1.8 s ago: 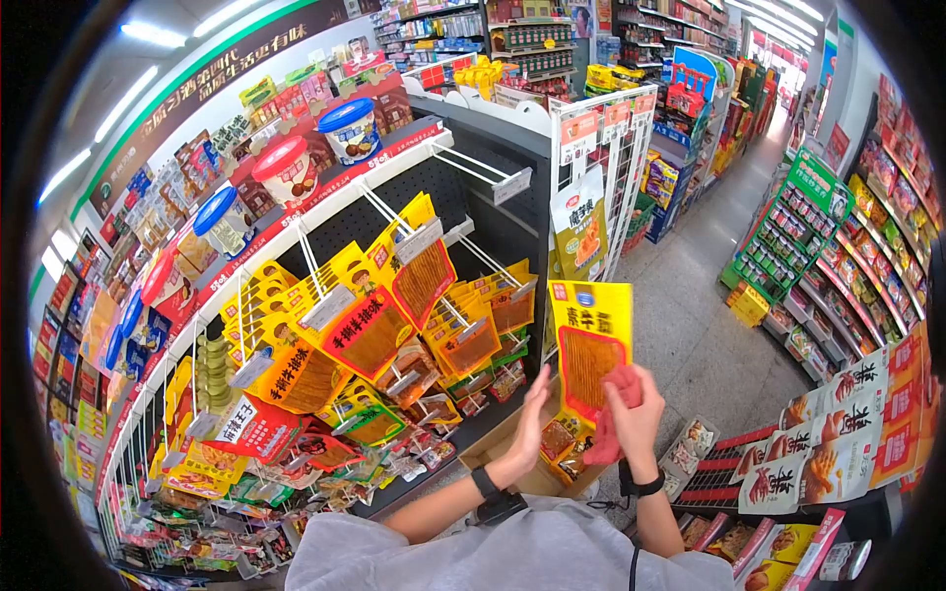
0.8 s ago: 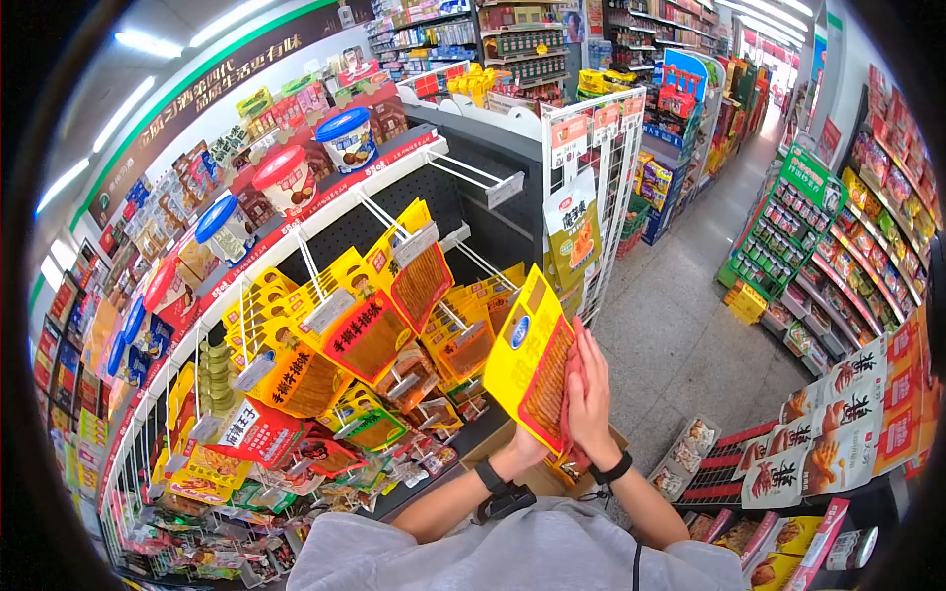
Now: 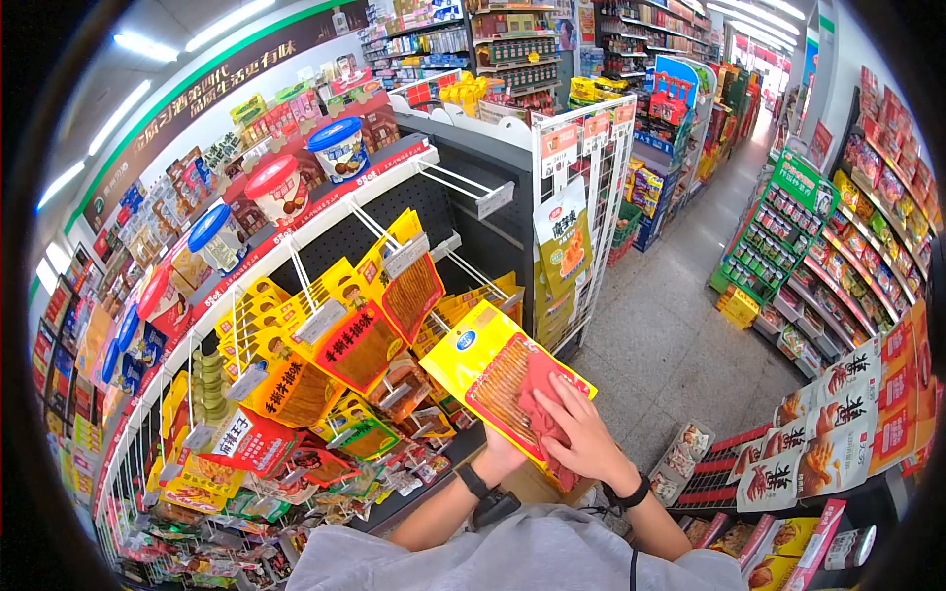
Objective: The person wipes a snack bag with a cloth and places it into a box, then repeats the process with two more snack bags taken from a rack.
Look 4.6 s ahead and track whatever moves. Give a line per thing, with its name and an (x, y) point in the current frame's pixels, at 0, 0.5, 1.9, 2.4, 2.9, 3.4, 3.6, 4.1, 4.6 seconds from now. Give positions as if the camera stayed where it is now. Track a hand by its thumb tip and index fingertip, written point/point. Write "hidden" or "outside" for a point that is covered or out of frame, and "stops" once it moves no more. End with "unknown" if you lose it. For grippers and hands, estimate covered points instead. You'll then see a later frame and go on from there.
red cloth: (544, 405) (522, 390) (528, 396) (527, 395) (472, 383) (389, 409) (393, 427) (491, 464) (505, 518)
yellow snack bag with red border: (506, 384) (507, 369) (506, 373) (515, 396) (488, 438) (493, 469) (495, 480) (499, 508) (515, 551)
left hand: (490, 389)/(534, 374) (495, 398)/(530, 380) (503, 399)/(534, 384) (543, 418)/(544, 384) (479, 432)/(501, 410) unknown
right hand: (546, 440)/(541, 394) (530, 434)/(526, 399) (532, 427)/(527, 399) (533, 412)/(531, 378) (474, 388)/(470, 353) (393, 428)/(389, 397) (388, 468)/(385, 438) (471, 505)/(482, 475) (490, 545)/(506, 521)

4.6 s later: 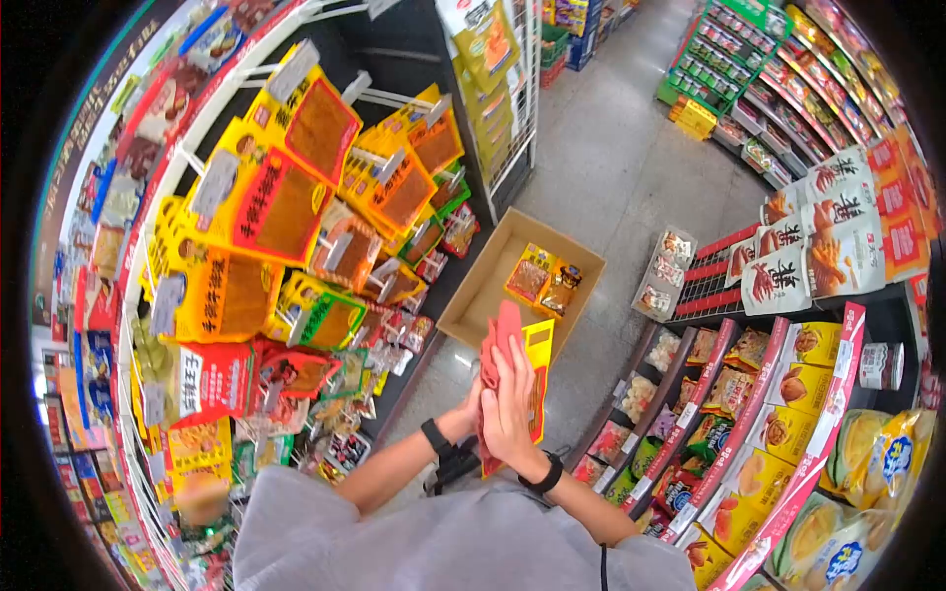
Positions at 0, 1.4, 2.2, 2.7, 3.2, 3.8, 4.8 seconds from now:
red cloth: (498, 347) hidden (645, 374) (642, 388) (627, 367) (623, 335) (626, 312)
yellow snack bag with red border: (525, 392) (552, 301) (531, 269) (531, 279) stops
left hand: (486, 361)/(520, 352) (544, 276)/(536, 258) (523, 267)/(519, 243) (522, 286)/(518, 264) (544, 298)/(547, 298) (467, 210)/(474, 197) (314, 151)/(294, 154)
right hand: (492, 388)/(502, 350) (565, 309)/(565, 308) (640, 373)/(644, 379) (631, 390)/(638, 389) (622, 371)/(627, 366) (619, 334)/(622, 318) (619, 324)/(624, 310)

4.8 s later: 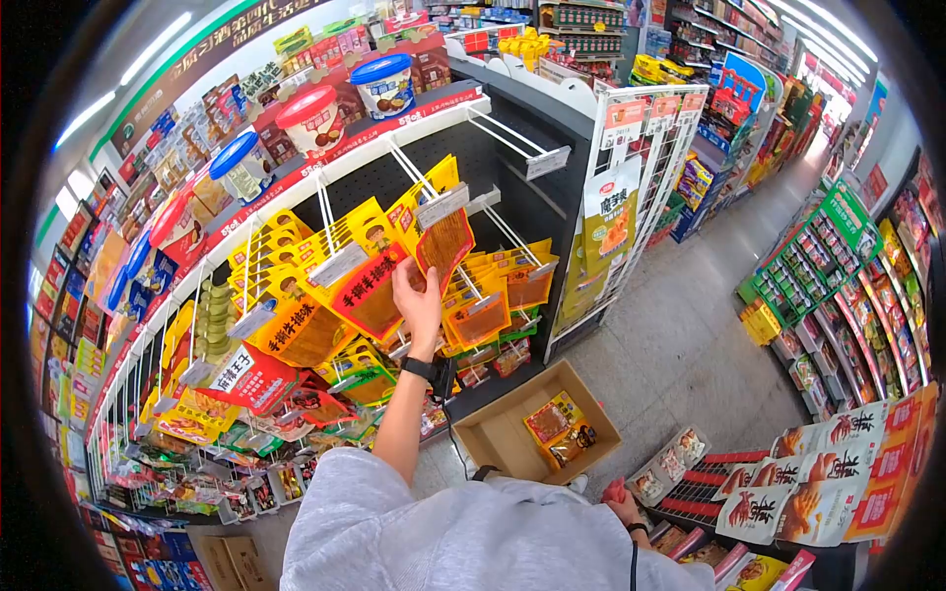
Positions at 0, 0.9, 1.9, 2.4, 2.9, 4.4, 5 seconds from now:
red cloth: (613, 493) (608, 504) (604, 508) (600, 507) (600, 509) (541, 395) (592, 366)
yellow snack bag with red border: (439, 236) (442, 234) (458, 253) (461, 258) (477, 270) (602, 364) (565, 347)
left hand: (431, 269)/(413, 260) (440, 265)/(427, 258) (434, 285)/(433, 279) (434, 288)/(435, 295) (442, 295)/(442, 303) (552, 398)/(575, 374) (530, 368)/(574, 348)
right hand: (603, 502)/(613, 491) (595, 511)/(607, 501) (589, 516)/(600, 506) (587, 516)/(595, 506) (587, 518)/(595, 509) (561, 425)/(562, 387) (580, 403)/(598, 362)

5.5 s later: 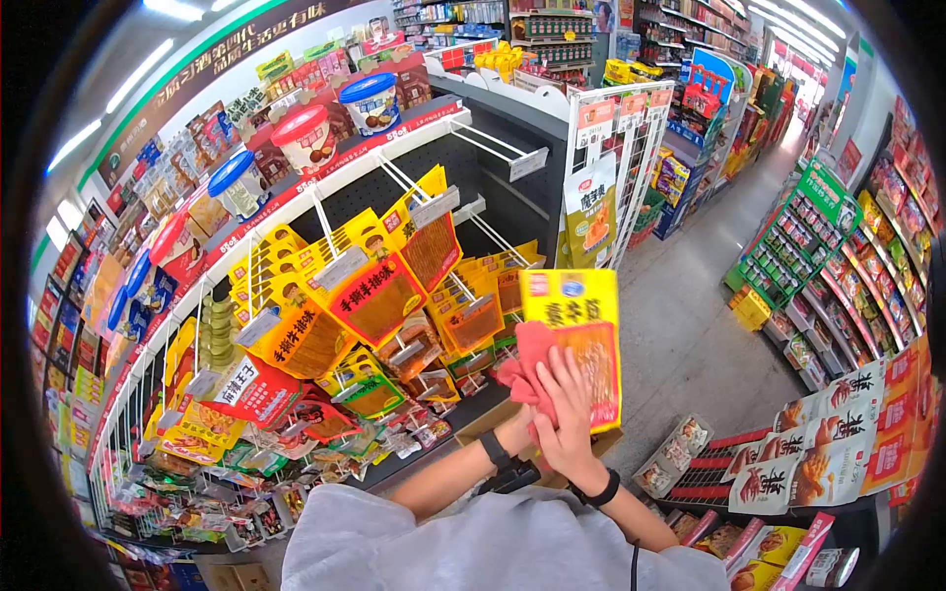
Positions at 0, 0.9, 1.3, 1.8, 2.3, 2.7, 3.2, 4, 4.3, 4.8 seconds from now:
red cloth: (532, 369) (558, 357) (547, 377) (530, 376) (572, 337) (585, 360) (564, 382) (623, 422) (584, 401) (612, 396)
yellow snack bag with red border: (573, 347) (547, 364) (562, 357) (580, 362) (552, 406) (596, 402) (567, 432) (602, 389) (563, 356) (538, 373)
left hand: (532, 372)/(559, 355) (550, 370)/(570, 349) (548, 377)/(562, 350) (547, 387)/(559, 353) (572, 402)/(576, 364) (563, 383)/(577, 358) (550, 401)/(575, 393) (533, 383)/(544, 384) (559, 381)/(588, 373) (537, 380)/(575, 373)
right hand: (536, 410)/(543, 364) (552, 398)/(557, 357) (546, 419)/(548, 373) (552, 401)/(546, 349) (565, 366)/(585, 316) (563, 385)/(585, 338) (586, 358)/(582, 365) (633, 392)/(632, 397) (576, 417)/(575, 408) (638, 386)/(643, 362)

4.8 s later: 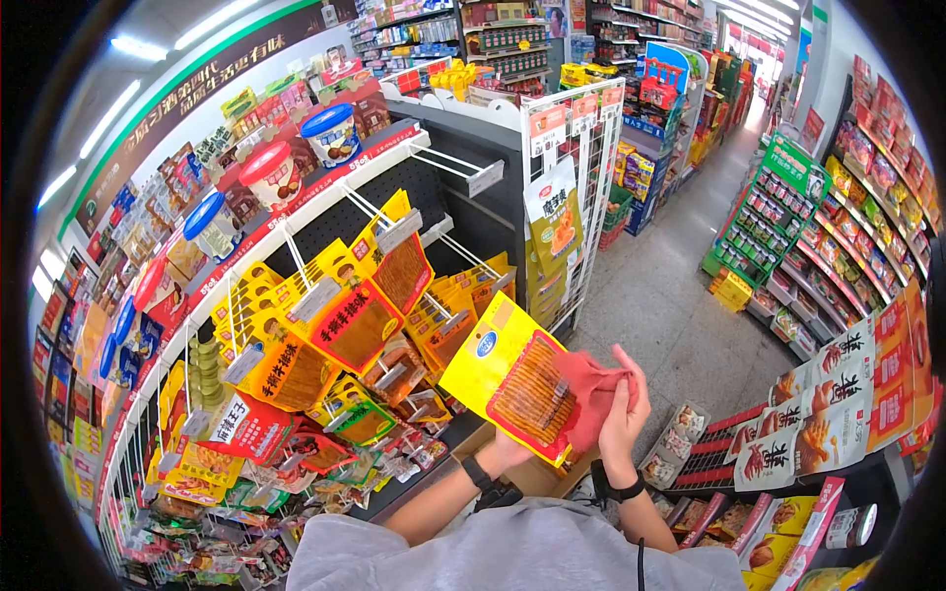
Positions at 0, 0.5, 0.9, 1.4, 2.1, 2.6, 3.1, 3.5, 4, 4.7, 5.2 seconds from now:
red cloth: (591, 393) (552, 379) (543, 390) (571, 400) (583, 409) (536, 387) (524, 374) (517, 375) (499, 371) (480, 380) (480, 391)
yellow snack bag with red border: (517, 380) (510, 376) (519, 373) (529, 379) (534, 387) (525, 366) (520, 368) (520, 400) (519, 413) (520, 408) (517, 396)
left hand: (517, 387)/(554, 376) (519, 391)/(550, 376) (513, 400)/(543, 387) (521, 387)/(555, 377) (523, 393)/(559, 389) (525, 379)/(553, 367) (515, 384)/(542, 372) (502, 387)/(525, 369) stops
right hand: (616, 380)/(618, 356) (547, 409)/(551, 372) (529, 428)/(540, 390) (573, 391)/(581, 369) (587, 391)/(587, 386) (530, 434)/(526, 406) (525, 419)/(521, 389) (525, 424)/(520, 392) (513, 423)/(504, 391) (509, 419)/(494, 392) (501, 423)/(491, 390)

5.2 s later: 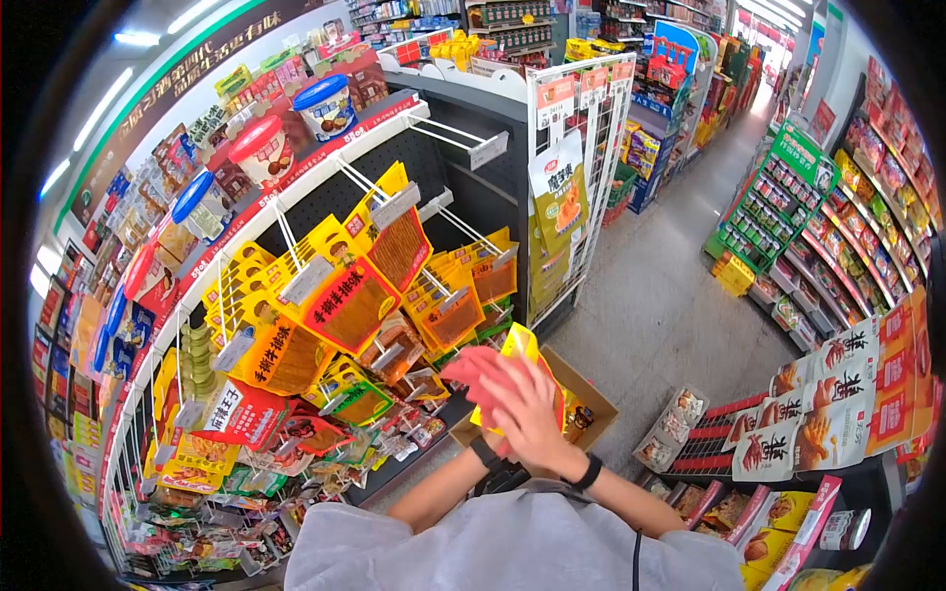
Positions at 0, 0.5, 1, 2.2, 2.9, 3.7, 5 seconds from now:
red cloth: (480, 377) (517, 349) (529, 345) (579, 417) (616, 349) (581, 340) (565, 476)
yellow snack bag with red border: (519, 381) (497, 401) (507, 409) (543, 412) (551, 381) (552, 384) (547, 441)
left hand: (509, 383)/(523, 355) (514, 378)/(527, 356) (529, 371)/(545, 354) (529, 385)/(554, 389) (544, 393)/(548, 367) (549, 408)/(552, 372) (545, 464)/(555, 441)
right hand: (503, 411)/(493, 376) (508, 397)/(515, 353) (513, 390)/(524, 351) (570, 392)/(563, 385) (611, 374)/(631, 336) (579, 355)/(584, 334) (557, 441)/(544, 451)

